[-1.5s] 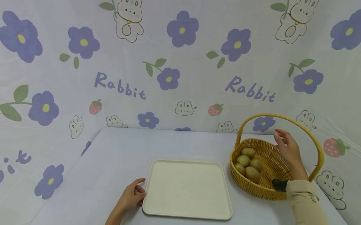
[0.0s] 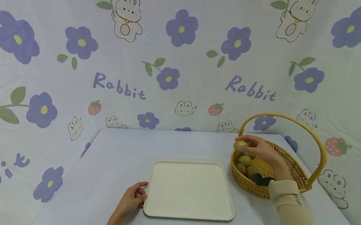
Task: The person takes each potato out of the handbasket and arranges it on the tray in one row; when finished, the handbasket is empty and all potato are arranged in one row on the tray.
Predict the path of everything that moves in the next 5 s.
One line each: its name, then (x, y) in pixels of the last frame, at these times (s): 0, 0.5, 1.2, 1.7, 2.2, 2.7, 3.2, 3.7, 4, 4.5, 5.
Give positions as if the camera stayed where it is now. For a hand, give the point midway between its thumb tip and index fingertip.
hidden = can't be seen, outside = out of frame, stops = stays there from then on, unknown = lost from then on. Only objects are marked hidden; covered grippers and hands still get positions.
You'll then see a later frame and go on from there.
small round potato: (241, 146) (187, 156) (158, 166) stops
right hand: (235, 142) (187, 153) (161, 161) (163, 156) (206, 143) (241, 137) (252, 133) (250, 143) (246, 146) (247, 149) (248, 148)

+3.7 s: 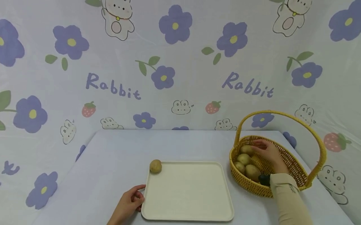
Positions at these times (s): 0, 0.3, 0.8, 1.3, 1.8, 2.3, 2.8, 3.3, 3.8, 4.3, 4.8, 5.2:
oblong yellow potato: (247, 150) (247, 150) (248, 152) (250, 153) (251, 150) (244, 141) (203, 152) (174, 168) (171, 170) stops
right hand: (249, 141) (244, 144) (246, 148) (246, 147) (248, 143) (240, 133) (202, 144) (174, 160) (174, 163) (174, 162) (188, 149) (219, 139)

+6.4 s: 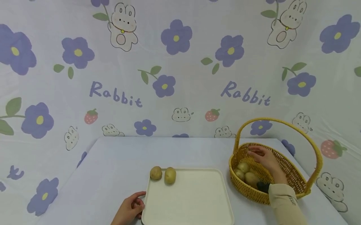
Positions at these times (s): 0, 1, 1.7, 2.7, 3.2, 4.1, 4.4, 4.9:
greenish-yellow potato: (243, 167) (244, 167) (238, 148) (191, 169) (187, 175) stops
right hand: (245, 146) (240, 161) (236, 144) (190, 164) (187, 169) (186, 166) (189, 163) (225, 145)

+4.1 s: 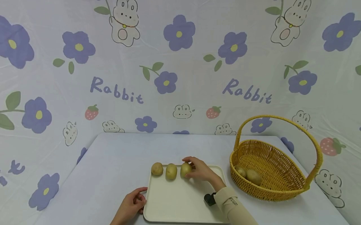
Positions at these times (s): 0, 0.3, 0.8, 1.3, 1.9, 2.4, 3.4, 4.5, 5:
large brown potato: (254, 177) (254, 177) (254, 177) (254, 177) (253, 175) (254, 176) (243, 153) (202, 170) (202, 170)
right hand: (187, 163) (190, 160) (226, 142) (248, 141) (244, 165) (245, 168) (238, 143) (200, 161) (201, 163)

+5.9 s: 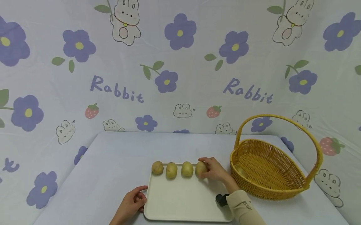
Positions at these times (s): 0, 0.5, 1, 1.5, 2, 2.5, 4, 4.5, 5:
speckled tan potato: (240, 172) (240, 172) (240, 172) (240, 172) (240, 172) (240, 172) (240, 146) (217, 161) (215, 170)
right hand: (201, 163) (207, 156) (234, 141) (247, 138) (240, 154) (237, 165) (239, 138) (218, 151) (214, 159)

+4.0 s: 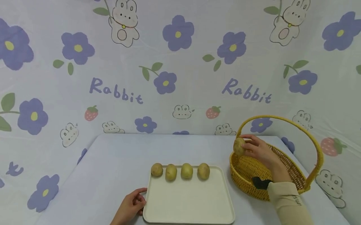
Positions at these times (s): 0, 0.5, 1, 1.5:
speckled tan potato: (239, 146) (216, 162) (214, 171) (217, 169)
right hand: (238, 138) (217, 151) (213, 159) (216, 159)

